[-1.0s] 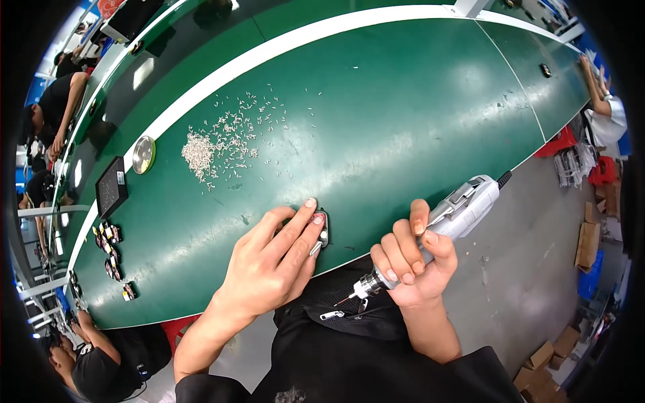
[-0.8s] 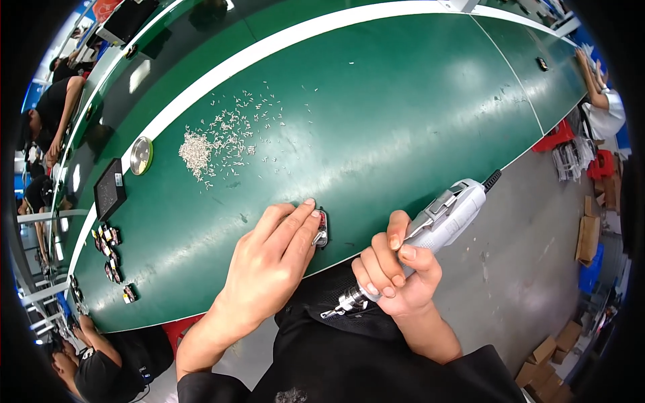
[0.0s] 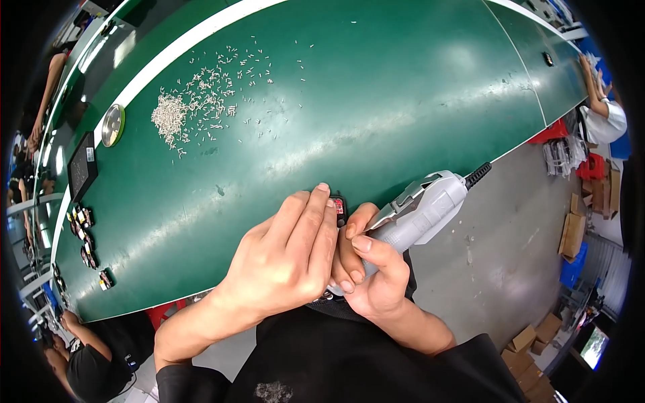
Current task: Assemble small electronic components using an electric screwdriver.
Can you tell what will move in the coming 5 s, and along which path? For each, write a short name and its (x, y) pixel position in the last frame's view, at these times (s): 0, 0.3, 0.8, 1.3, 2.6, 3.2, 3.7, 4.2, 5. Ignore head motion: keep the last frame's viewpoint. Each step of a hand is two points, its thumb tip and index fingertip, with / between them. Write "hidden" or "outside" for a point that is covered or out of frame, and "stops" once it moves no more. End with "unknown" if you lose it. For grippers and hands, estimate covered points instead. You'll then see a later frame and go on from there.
silver-gray electric screwdriver: (401, 228) (411, 226) (500, 220) (459, 171) (467, 175) (448, 155) (455, 164) (484, 228) (472, 233)
small black and red electronic component: (338, 212) (339, 216) (343, 228) (345, 227) (311, 236) (169, 165) hidden hidden hidden
left hand: (311, 231)/(326, 201) (316, 237)/(329, 209) (315, 254)/(324, 217) (316, 255)/(323, 221) (284, 251)/(294, 223) (171, 177)/(163, 158) (173, 180)/(172, 176) (293, 255)/(301, 256) (298, 265)/(311, 268)
right hand: (360, 238)/(353, 233) (375, 240)/(366, 235) (515, 210)/(489, 187) (474, 150)/(446, 140) (410, 199)/(387, 190) (431, 149)/(420, 151) (439, 158)/(431, 158) (515, 197)/(506, 198) (507, 204)/(499, 200)

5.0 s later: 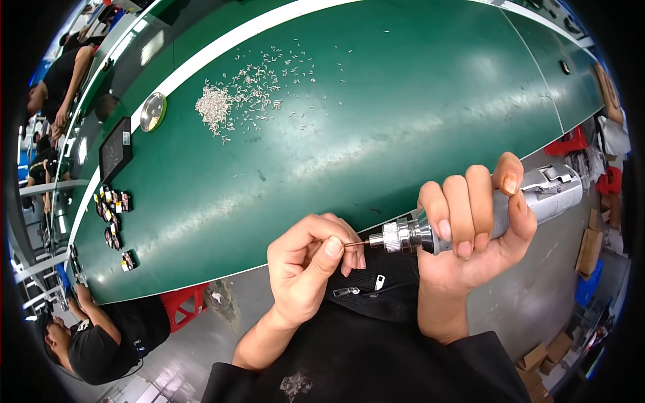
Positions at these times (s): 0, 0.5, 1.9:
tiny silver screw: (345, 245) hidden (361, 237)
left hand: (338, 242)/(347, 248) (363, 235)/(360, 240) (356, 235)/(367, 231)
right hand: (522, 189)/(513, 182) (507, 185)/(499, 179) (530, 205)/(519, 201)

